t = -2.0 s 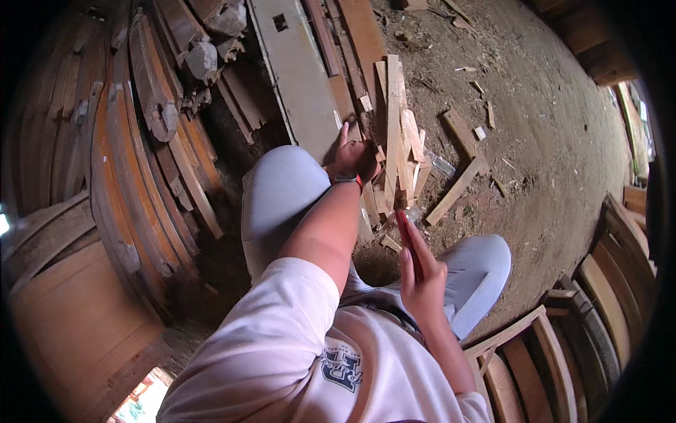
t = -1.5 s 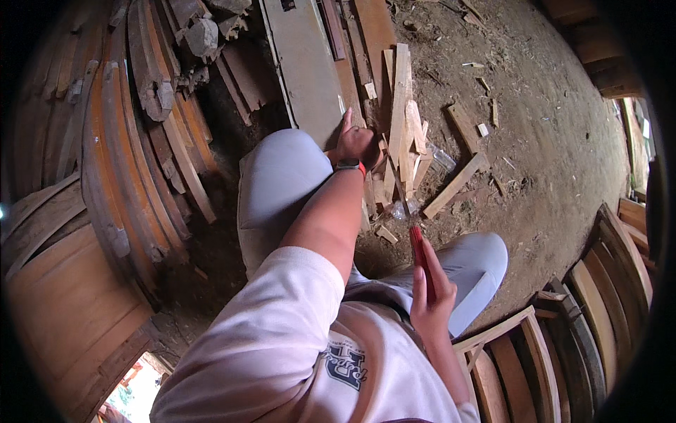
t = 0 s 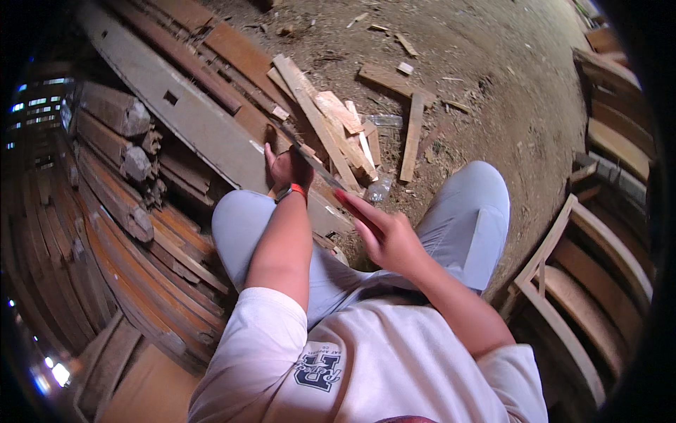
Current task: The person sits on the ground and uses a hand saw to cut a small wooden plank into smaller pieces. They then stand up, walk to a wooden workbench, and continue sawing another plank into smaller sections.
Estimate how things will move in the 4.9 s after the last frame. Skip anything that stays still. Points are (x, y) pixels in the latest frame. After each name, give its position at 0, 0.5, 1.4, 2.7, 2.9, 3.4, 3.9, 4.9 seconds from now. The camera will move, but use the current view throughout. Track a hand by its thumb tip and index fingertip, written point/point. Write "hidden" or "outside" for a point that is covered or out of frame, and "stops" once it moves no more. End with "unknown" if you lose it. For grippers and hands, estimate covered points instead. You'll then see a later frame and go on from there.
hand saw with red handle: (327, 178) (347, 198) (358, 200) (333, 190) (364, 221) (368, 227) (364, 205) (328, 153)
small orange-brown wooden plank: (306, 151) hidden hidden hidden (299, 148) (308, 146) (258, 157) (220, 146)
left hand: (308, 157)/(305, 150) (284, 159)/(280, 143) (296, 159)/(295, 146) (302, 155)/(298, 144) (302, 159)/(298, 156) (311, 154)/(305, 158) (285, 127)/(280, 124) (249, 106)/(238, 100)
right hand: (360, 228)/(349, 199) (366, 254)/(362, 219) (371, 254)/(364, 219) (358, 237)/(348, 205) (398, 285)/(391, 250) (410, 289)/(407, 258) (417, 280)/(413, 250) (384, 223)/(382, 187)

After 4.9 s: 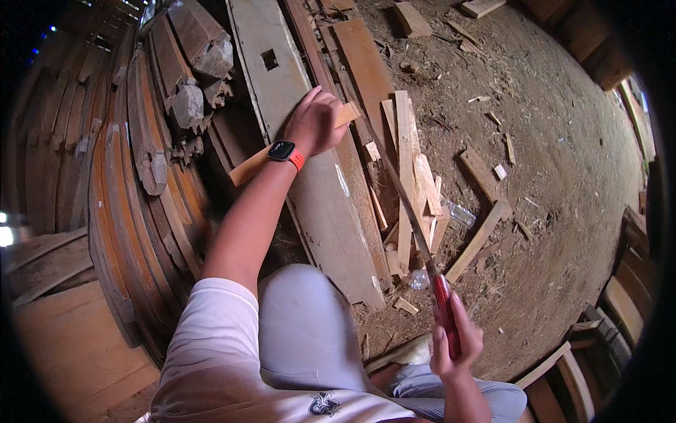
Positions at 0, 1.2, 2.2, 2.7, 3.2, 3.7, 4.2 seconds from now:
hand saw with red handle: (416, 231) (378, 140) (371, 126) (369, 133) (374, 143) (385, 168) (387, 174)
left hand: (346, 123)/(337, 110) (332, 128)/(327, 127) (350, 132)/(326, 127) (340, 141)/(323, 136) (347, 137)/(327, 130) (348, 134)/(330, 128) (340, 135)/(331, 129)
right hand: (434, 329)/(454, 294) (403, 197)/(410, 171) (401, 180)/(398, 156) (395, 187)/(393, 161) (398, 202)/(398, 178) (409, 224)/(408, 200) (412, 224)/(410, 201)

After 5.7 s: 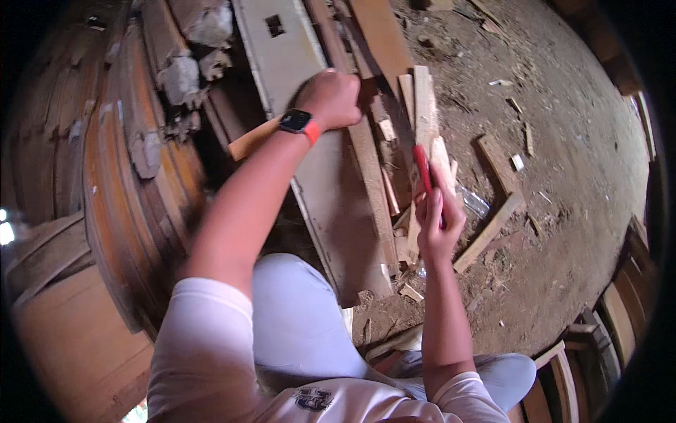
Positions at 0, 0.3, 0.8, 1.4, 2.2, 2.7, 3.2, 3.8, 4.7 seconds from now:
hand saw with red handle: (408, 132) (459, 133) (587, 262) (513, 259) (481, 301) (464, 282) (500, 288) (530, 378) outside
small orange-brown wooden plank: (299, 119) (327, 109) (342, 127) (260, 246) (245, 231) (242, 233) (273, 245) outside (112, 318)
left hand: (355, 107)/(350, 98) (391, 106)/(382, 95) (442, 135)/(415, 106) (324, 217)/(307, 203) (318, 218)/(309, 204) (333, 211)/(315, 195) (376, 254)/(371, 237) (203, 413)/(197, 407) (126, 330)/(127, 320)
right hand: (437, 195)/(437, 174) (503, 212)/(501, 177) (579, 294)/(583, 249) (549, 319)/(562, 275) (508, 355)/(532, 306) (497, 339)/(514, 297) (529, 313)/(532, 282) (543, 379)/(542, 372) outside

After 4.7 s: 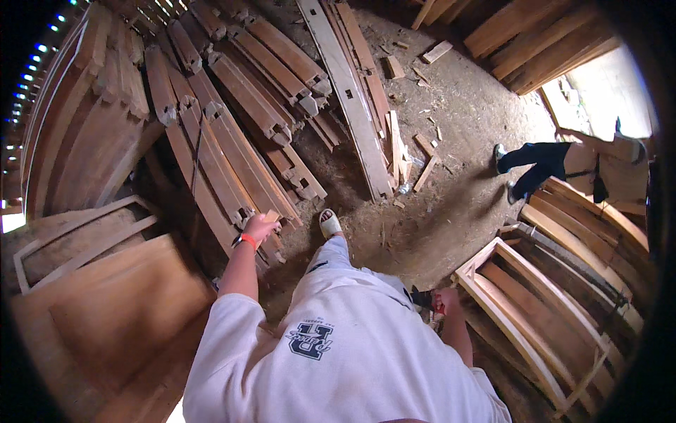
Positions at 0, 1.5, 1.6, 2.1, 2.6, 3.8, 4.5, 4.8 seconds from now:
hand saw with red handle: (425, 300) (318, 345) (313, 344) (278, 360) (260, 377) (289, 320) (286, 340) (258, 375)
small orange-brown wooden plank: (257, 227) (196, 267) (196, 265) (192, 276) (196, 265) (269, 230) (279, 263) (248, 301)
left hand: (277, 225)/(271, 225) (210, 273)/(205, 270) (209, 271)/(204, 269) (204, 285)/(201, 276) (222, 285)/(222, 274) (278, 251)/(286, 246) (284, 283)/(292, 282) (262, 321)/(264, 311)
right hand: (436, 290)/(437, 293) (313, 362)/(322, 357) (307, 360)/(317, 355) (276, 368)/(283, 365) (262, 382)/(265, 380) (282, 338)/(292, 331) (276, 352)/(287, 347) (260, 375)/(261, 374)

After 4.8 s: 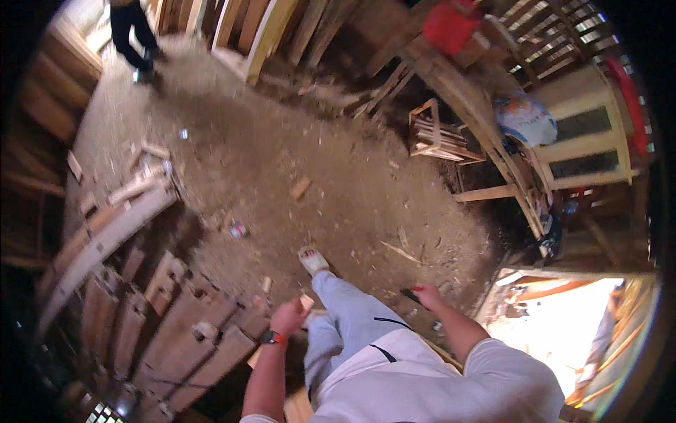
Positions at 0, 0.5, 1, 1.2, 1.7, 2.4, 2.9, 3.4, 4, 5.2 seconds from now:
hand saw with red handle: (412, 294) (417, 271) (390, 228) (377, 272) (324, 275) (391, 222) (432, 200) (478, 161) (357, 163) hidden
small orange-brown wooden plank: (281, 331) (221, 283) (278, 191) (304, 153) (362, 82) (423, 79) (482, 110) (489, 126) (460, 149) (253, 245)
left hand: (307, 310)/(297, 308) (231, 277)/(226, 286) (277, 192)/(264, 194) (286, 128)/(274, 128) (380, 95)/(368, 93) (436, 112)/(437, 106) (489, 125)/(480, 127) (482, 130)/(484, 139) (450, 147)/(453, 148) (221, 249)/(231, 253)
right hand: (411, 292)/(412, 289) (419, 257)/(416, 261) (395, 231)/(396, 228) (384, 266)/(385, 268) (346, 276)/(341, 282) (398, 233)/(398, 234) (451, 196)/(440, 197) (487, 154)/(469, 156) (366, 166)/(359, 158) (251, 56)/(253, 56)

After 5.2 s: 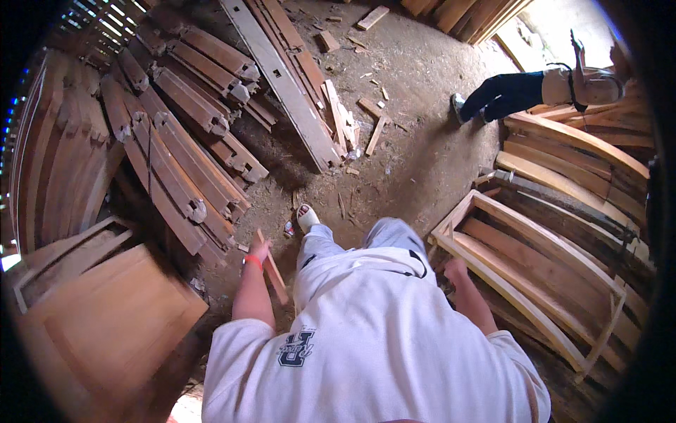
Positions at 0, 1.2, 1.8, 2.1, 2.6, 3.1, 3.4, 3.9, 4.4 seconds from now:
hand saw with red handle: hidden (401, 119) (397, 120) (397, 120) (401, 117) (451, 160) (417, 155) (344, 148) hidden
small orange-brown wooden plank: (271, 269) (321, 113) (325, 130) (318, 119) (318, 108) (295, 133) (267, 258) hidden hidden
bundle of pale wood strips: (336, 114) (336, 114) (329, 119) (327, 114) (327, 101) (299, 128) (268, 229) (353, 315) (321, 360)
light brown wooden slat: (376, 135) (376, 135) (374, 137) (385, 138) (399, 132) (462, 166) (428, 153) (346, 127) hidden
left hand: (268, 240)/(265, 243) (339, 116)/(312, 119) (327, 117)/(316, 117) (325, 119)/(322, 116) (327, 112)/(325, 107) (307, 127)/(306, 132) (284, 219)/(278, 216) (365, 304)/(364, 303) (323, 354)/(325, 351)
right hand: (442, 265)/(443, 266) (392, 146)/(394, 138) (369, 150)/(379, 150) (383, 145)/(387, 147) (398, 145)/(404, 147) (459, 176)/(466, 181) (423, 149)/(428, 148) (343, 128)/(347, 124) (250, 259)/(253, 251)

